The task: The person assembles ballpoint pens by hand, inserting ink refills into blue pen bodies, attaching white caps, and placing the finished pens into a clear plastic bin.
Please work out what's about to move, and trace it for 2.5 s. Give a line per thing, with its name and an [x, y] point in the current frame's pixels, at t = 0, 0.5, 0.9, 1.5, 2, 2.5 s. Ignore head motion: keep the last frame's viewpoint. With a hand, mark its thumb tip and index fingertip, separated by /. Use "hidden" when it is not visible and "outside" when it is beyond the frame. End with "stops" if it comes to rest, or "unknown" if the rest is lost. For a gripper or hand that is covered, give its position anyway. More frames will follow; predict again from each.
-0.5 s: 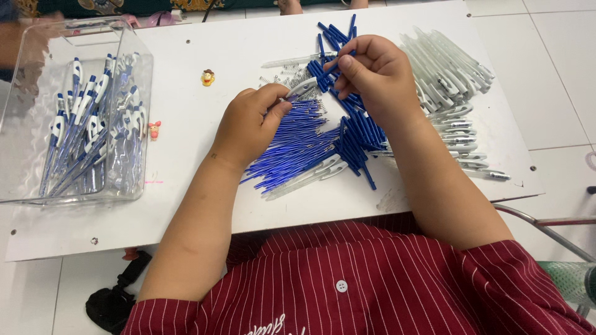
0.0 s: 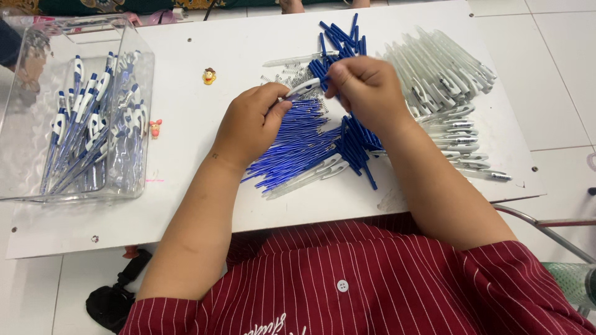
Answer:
clear pen barrel with white clip: [298, 90] [297, 91] [298, 92] [298, 92] [298, 92] [273, 73]
blue plastic pen plunger: [324, 80] [322, 84] [322, 84] [322, 83] [322, 83] [296, 55]
left hand: [288, 102]/[289, 101] [287, 102]/[289, 102] [289, 105]/[283, 110] [289, 105]/[286, 110] [289, 105]/[287, 107] [262, 88]/[265, 83]
right hand: [332, 66]/[326, 85] [326, 75]/[326, 85] [326, 79]/[323, 91] [327, 81]/[318, 78] [328, 79]/[325, 87] [334, 64]/[326, 52]

